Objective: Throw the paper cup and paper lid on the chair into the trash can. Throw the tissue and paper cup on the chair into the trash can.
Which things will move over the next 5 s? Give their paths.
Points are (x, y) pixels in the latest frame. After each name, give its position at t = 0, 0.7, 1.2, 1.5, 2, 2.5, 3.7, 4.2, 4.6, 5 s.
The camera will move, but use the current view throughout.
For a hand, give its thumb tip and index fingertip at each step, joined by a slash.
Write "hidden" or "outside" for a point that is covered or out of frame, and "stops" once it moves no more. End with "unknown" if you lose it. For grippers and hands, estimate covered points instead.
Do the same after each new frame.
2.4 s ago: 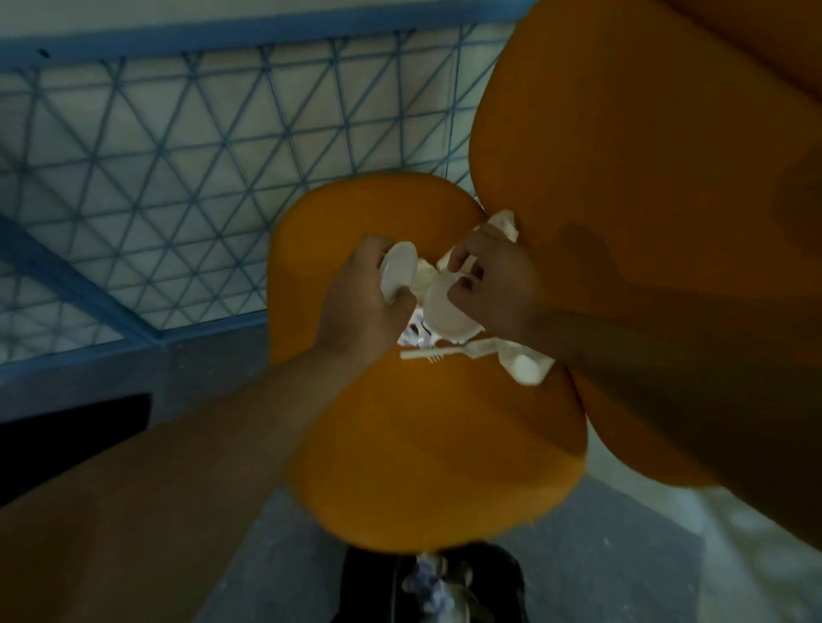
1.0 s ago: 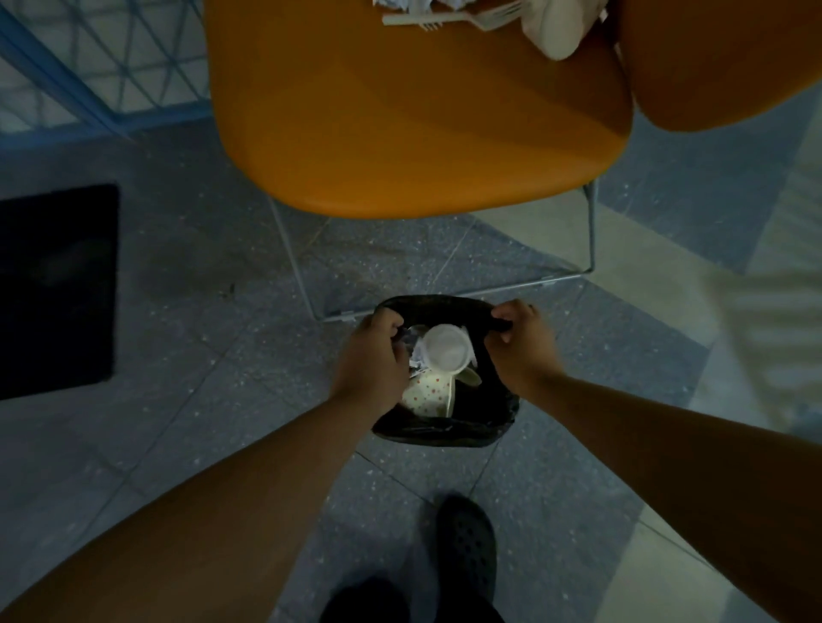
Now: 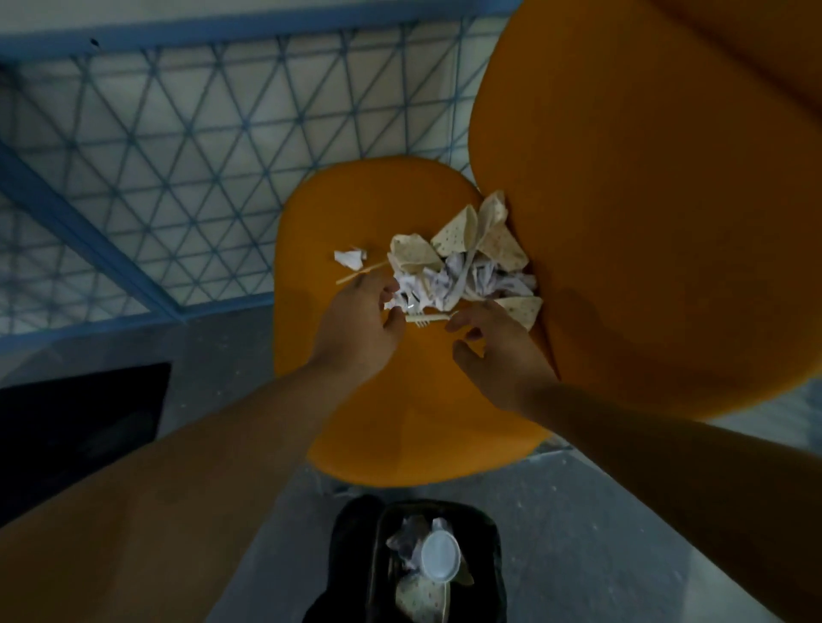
crushed dotted paper cup: (414, 253) (421, 259) (414, 235) (412, 234) (427, 418) (424, 570) (401, 543) stops
crushed dotted paper cup: (455, 231) (447, 225) (439, 214) (450, 212) (471, 432) (478, 584) (456, 575) stops
plastic fork and wooden stirrer: hidden (417, 294) (417, 294) (417, 294) (417, 294) (417, 294) (417, 294) (417, 294) (417, 294) (431, 307)
left hand: (402, 306)/(396, 285) (420, 245)/(406, 219) (408, 215)/(407, 206) (409, 213)/(402, 202) (426, 394)/(421, 382) (417, 587)/(409, 575) (431, 499)/(433, 477) (388, 321)/(389, 299) (415, 259)/(380, 255) (433, 245)/(421, 246)
right hand: (451, 341)/(444, 328) (441, 239)/(466, 200) (441, 211)/(446, 192) (448, 209)/(457, 192) (464, 435)/(463, 411) (468, 593)/(470, 568) (462, 529)/(463, 495) (462, 358)/(464, 324) (424, 293)/(440, 262) (449, 247)/(456, 235)

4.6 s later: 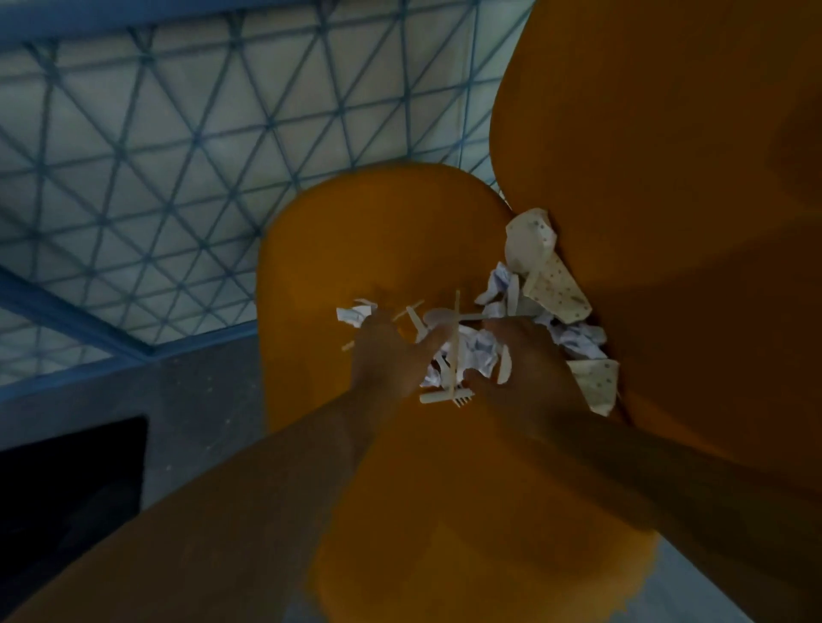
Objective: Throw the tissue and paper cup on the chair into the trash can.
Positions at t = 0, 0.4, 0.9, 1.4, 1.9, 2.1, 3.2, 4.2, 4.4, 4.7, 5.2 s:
plastic fork and wooden stirrer: (450, 358) (466, 368) (413, 370) (427, 347) (535, 558) outside hidden hidden hidden hidden hidden
white plastic knife: (509, 334) (505, 347) (514, 349) (522, 359) (575, 534) outside outside stops
wooden stirrer: (396, 317) (396, 317) (396, 317) (396, 317) (396, 317) (396, 317) (396, 317) (396, 317) (396, 317) (393, 328) (388, 348)
white plastic fork: (450, 394) (450, 394) (450, 394) (450, 394) (450, 394) (450, 394) (450, 394) (450, 394) (450, 394) (479, 392) (483, 394)
left hand: (451, 325)/(397, 309) (465, 291)/(447, 289) (443, 285)/(446, 275) (446, 254)/(447, 242) (550, 446)/(544, 412) outside/(586, 610) outside (371, 390)/(361, 365) (351, 358)/(342, 335) unknown
right hand: (466, 370)/(483, 323) (490, 296)/(495, 278) (498, 283)/(503, 267) (514, 293)/(515, 278) (605, 470)/(583, 439) outside outside (446, 426)/(430, 394) (431, 400)/(413, 372) (426, 397)/(415, 389) (436, 401)/(430, 389)

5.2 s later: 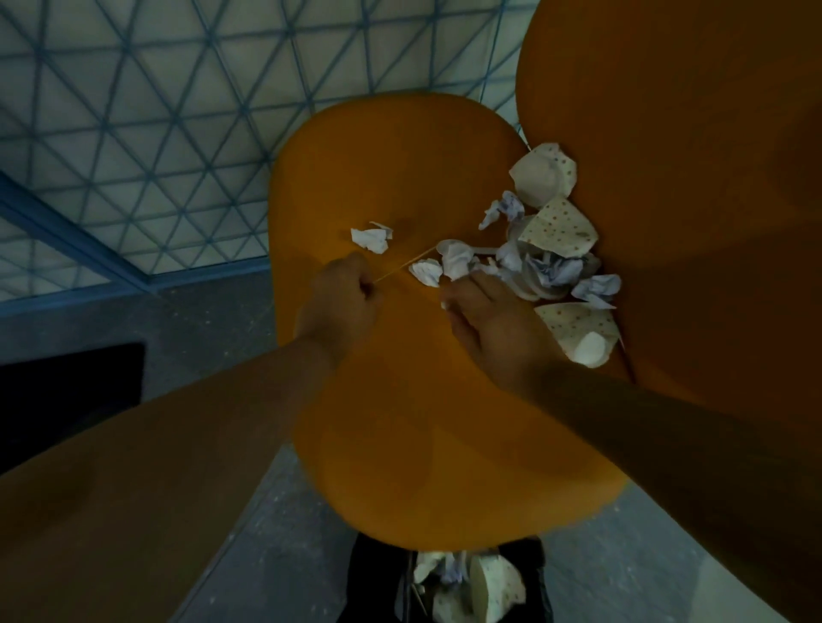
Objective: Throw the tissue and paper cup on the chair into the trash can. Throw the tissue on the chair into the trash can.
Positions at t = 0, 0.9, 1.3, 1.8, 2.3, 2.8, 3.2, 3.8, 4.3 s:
wooden stirrer: (403, 265) outside outside hidden hidden hidden hidden hidden hidden
white plastic fork: (495, 308) outside outside hidden hidden hidden hidden hidden hidden
small crumpled white tissue: (371, 238) (371, 238) (371, 238) (371, 238) (371, 238) (371, 238) (375, 249) (381, 268) (441, 437)
small crumpled white tissue: (425, 271) (425, 271) (425, 271) (425, 271) (425, 271) (425, 271) (420, 277) (437, 297) (519, 484)
left hand: (378, 283)/(370, 282) outside outside outside/(408, 600) (441, 471)/(442, 436) (376, 277)/(376, 238) (396, 250)/(403, 215) (397, 264)/(392, 245) (460, 461)/(452, 411)
right hand: (450, 310)/(444, 300) outside outside outside/(433, 597) (486, 505)/(469, 476) (431, 331)/(421, 308) (419, 277)/(406, 252) (438, 306)/(423, 279) (539, 533)/(524, 476)

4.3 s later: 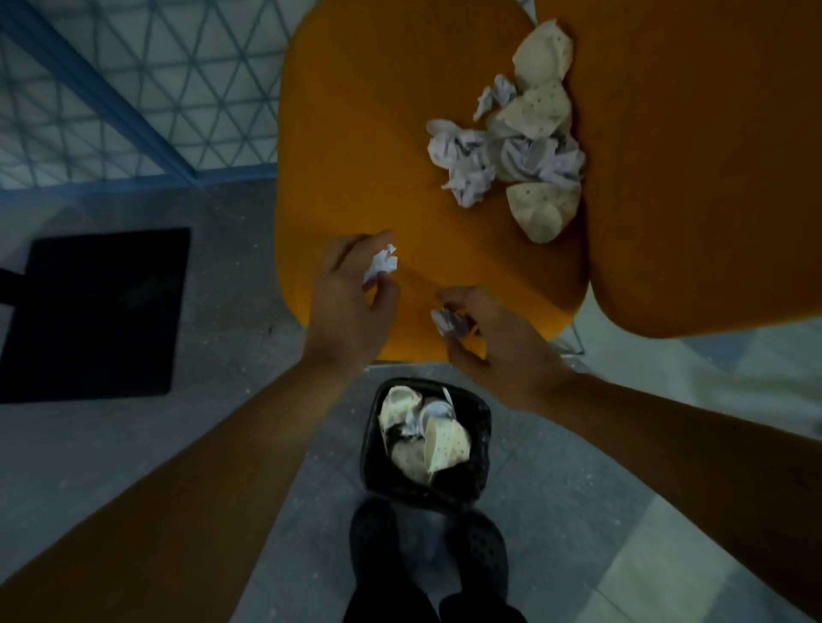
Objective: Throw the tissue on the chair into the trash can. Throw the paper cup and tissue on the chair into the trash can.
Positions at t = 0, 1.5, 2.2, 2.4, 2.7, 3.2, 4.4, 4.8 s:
small crumpled white tissue: (381, 263) (387, 460) stops
small crumpled white tissue: (450, 321) (409, 466) (409, 466) hidden hidden hidden hidden hidden
crumpled white tissue: (444, 148) (444, 148) (444, 148) (444, 148) (453, 165) (428, 122) (412, 438) (406, 465)
large crumpled white tissue: (469, 180) (469, 180) (469, 180) (469, 180) (467, 189) (475, 161) (444, 478) (440, 481)
left hand: (386, 272)/(385, 231) (355, 327)/(350, 282) (430, 179)/(440, 141) (437, 158)/(446, 119) (447, 169)/(462, 128) (434, 133)/(437, 106) (409, 456)/(419, 436) (422, 425)/(431, 416)
right hand: (444, 338)/(441, 295) (413, 378)/(412, 345) (466, 225)/(481, 176) (462, 207)/(478, 159) (449, 200)/(469, 166) (455, 166)/(480, 140) (424, 493)/(448, 455) (455, 463)/(464, 438)

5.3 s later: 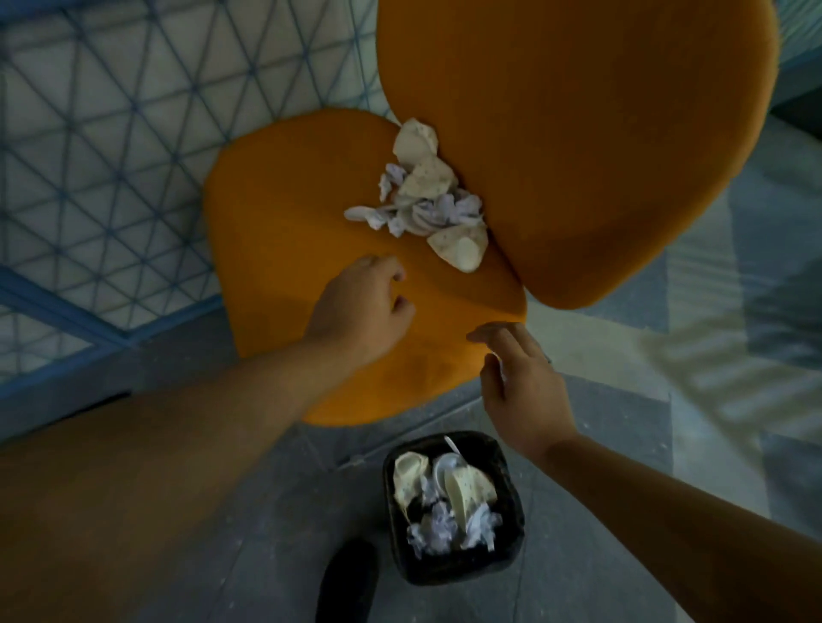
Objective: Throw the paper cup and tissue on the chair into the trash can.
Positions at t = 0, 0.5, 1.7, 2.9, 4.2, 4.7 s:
crushed dotted paper cup: (415, 143) (415, 143) (408, 136) (413, 474) (425, 528) (425, 528)
flattened dotted paper cup: (428, 179) (428, 179) (418, 190) (486, 477) (466, 522) (466, 522)
left hand: (410, 291)/(405, 273) (367, 165)/(363, 143) (409, 126)/(400, 114) (423, 491)/(396, 487) (422, 233)/(413, 213) (391, 191)/(380, 149)
right hand: (484, 357)/(467, 338) (420, 217)/(420, 197) (417, 171)/(421, 148) (480, 486)/(491, 460) (455, 258)/(449, 225) (420, 200)/(420, 181)

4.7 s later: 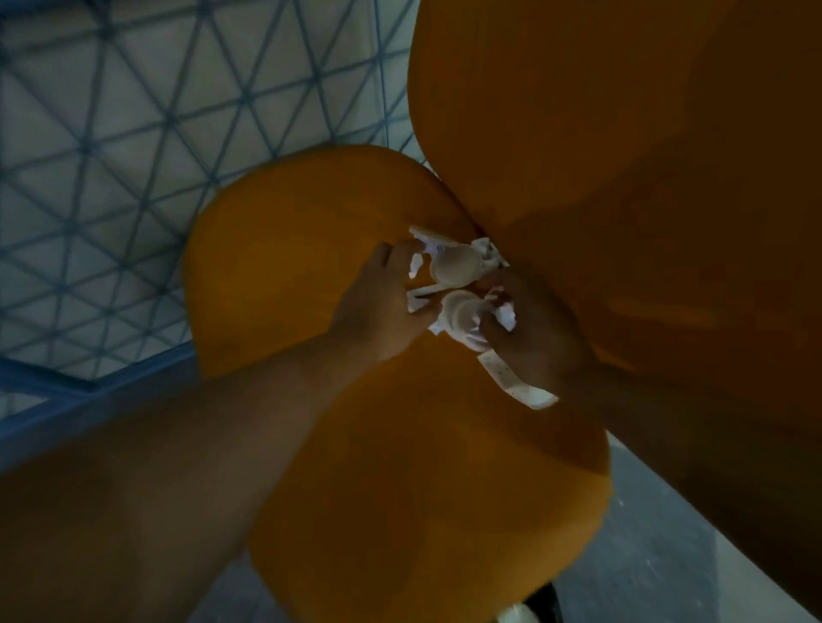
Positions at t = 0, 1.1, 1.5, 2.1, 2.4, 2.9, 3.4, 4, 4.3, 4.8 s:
white lid with crumpled tissue: (428, 244) (396, 229) (411, 310) outside outside outside outside stops
round white lid: (456, 266) (449, 252) (499, 343) outside (563, 622) outside outside stops
small crumpled white tissue: (413, 312) (413, 312) (413, 312) (413, 312) (413, 312) (413, 312) (413, 312) (413, 312) (406, 320) (393, 335)
left hand: (441, 300)/(424, 240) (396, 241)/(393, 216) (421, 327)/(407, 290) outside outside outside/(491, 611) outside/(537, 556) (421, 345)/(421, 309) (428, 330)/(431, 300) (400, 332)/(401, 320)
right hand: (479, 316)/(480, 288) (447, 256)/(442, 217) (502, 361)/(505, 299) outside outside outside/(532, 600) outside/(603, 601) (488, 372)/(492, 321) (479, 349)/(476, 314) (478, 344)/(473, 320)

